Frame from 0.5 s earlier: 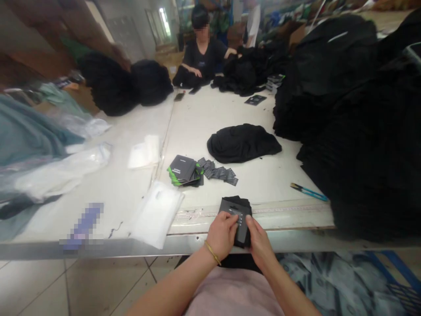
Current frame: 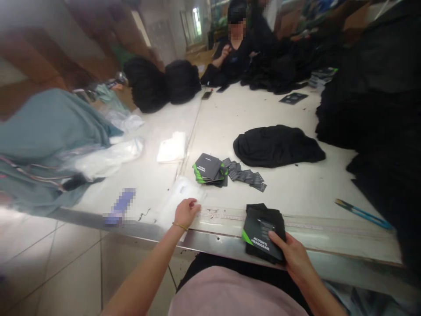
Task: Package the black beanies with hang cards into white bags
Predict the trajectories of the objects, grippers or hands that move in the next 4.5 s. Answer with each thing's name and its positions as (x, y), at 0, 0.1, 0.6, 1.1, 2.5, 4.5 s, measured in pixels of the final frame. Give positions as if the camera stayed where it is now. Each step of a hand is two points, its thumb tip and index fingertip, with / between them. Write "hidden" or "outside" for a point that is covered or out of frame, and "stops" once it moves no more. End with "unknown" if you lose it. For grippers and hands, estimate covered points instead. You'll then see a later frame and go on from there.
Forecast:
black beanie: (267, 230) (266, 229) (270, 231) (268, 248) hidden hidden
black and green hang card: (262, 233) (261, 234) (268, 242) (275, 252) hidden hidden
small dark gray tag: (264, 227) (263, 228) (274, 236) (280, 247) hidden hidden
frosted white bag: (179, 202) (179, 203) (181, 205) (241, 219) (269, 223) hidden
left hand: (196, 205)/(194, 201) (197, 205)/(195, 201) (189, 199)/(191, 199) (258, 232)/(259, 227) (282, 263)/(295, 245) (257, 164)/(263, 155)
right hand: (267, 232)/(266, 230) (267, 231)/(266, 229) (277, 235)/(273, 224) (283, 245)/(272, 242) unknown

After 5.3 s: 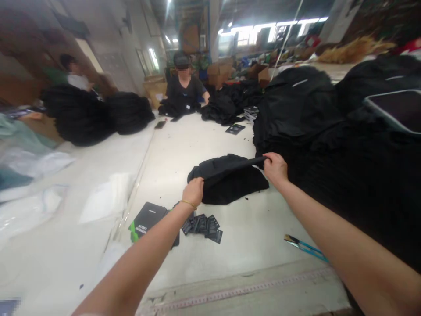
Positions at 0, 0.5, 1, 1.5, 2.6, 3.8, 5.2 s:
black beanie: (230, 169) outside outside (229, 315) outside outside (210, 314)
left hand: (204, 182)/(205, 182) outside outside (156, 299)/(153, 299) (215, 305)/(219, 306) (233, 302)/(221, 279) (133, 226)/(132, 226)
right hand: (267, 159)/(261, 155) outside unknown

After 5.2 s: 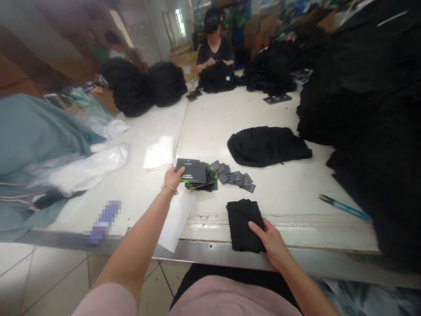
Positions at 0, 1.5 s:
black beanie: (246, 226) (260, 230)
black and green hang card: (191, 171) (251, 224)
left hand: (186, 168)/(184, 170) (249, 228)/(252, 219)
right hand: (249, 221)/(249, 216) (264, 227)/(261, 219)

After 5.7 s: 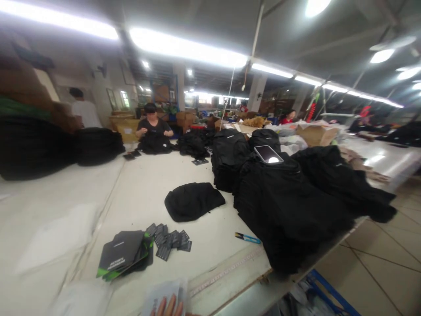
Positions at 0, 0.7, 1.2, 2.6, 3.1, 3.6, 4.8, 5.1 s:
frosted white bag: hidden outside (185, 303) hidden hidden hidden hidden hidden
black beanie: (193, 201) (193, 201) (193, 201) (193, 201) (196, 178) outside outside (213, 297)

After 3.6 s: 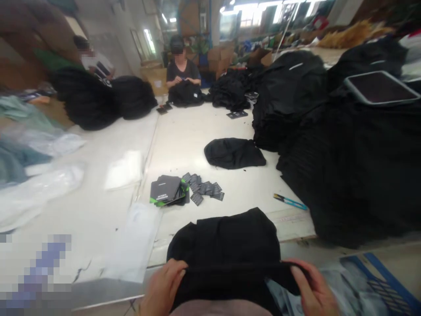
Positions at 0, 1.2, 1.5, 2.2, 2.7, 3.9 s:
black beanie: (227, 255) (229, 261) (245, 245) (249, 246) (221, 255) (220, 242)
black and green hang card: (164, 190) (164, 190) (164, 190) (164, 190) (164, 190) (217, 241)
left hand: (182, 272)/(188, 269) (218, 233)/(223, 235) (223, 249)/(218, 235) (240, 226)/(228, 225) (219, 244)/(216, 234) (211, 234)/(207, 228)
right hand: (296, 270)/(292, 262) (225, 279)/(216, 262) (253, 256)/(248, 252) (261, 245)/(255, 247) (238, 265)/(235, 263) unknown

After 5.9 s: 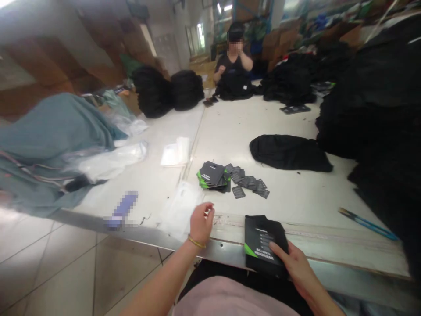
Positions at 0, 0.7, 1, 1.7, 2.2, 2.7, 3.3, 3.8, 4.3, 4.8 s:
black beanie: (267, 243) (266, 248) (255, 256) (269, 279) hidden hidden hidden hidden hidden hidden
black and green hang card: (262, 241) (266, 253) (260, 250) (259, 274) hidden hidden hidden hidden hidden hidden
small dark gray tag: (266, 239) (269, 246) (262, 246) hidden hidden hidden hidden hidden hidden hidden
frosted white bag: (184, 209) (181, 201) (224, 225) (237, 222) (248, 231) (248, 243) (235, 247) (262, 251) outside hidden
left hand: (214, 210)/(215, 206) (195, 209)/(195, 203) (238, 233)/(248, 235) (245, 263)/(271, 248) (277, 276)/(279, 240) (275, 211)/(271, 212) (269, 231)/(267, 233) (290, 217)/(288, 218) (274, 230)/(274, 228) (267, 173)/(272, 169)
right hand: (269, 239)/(266, 234) (272, 246)/(265, 238) (263, 245)/(256, 243) (261, 251)/(253, 241) unknown

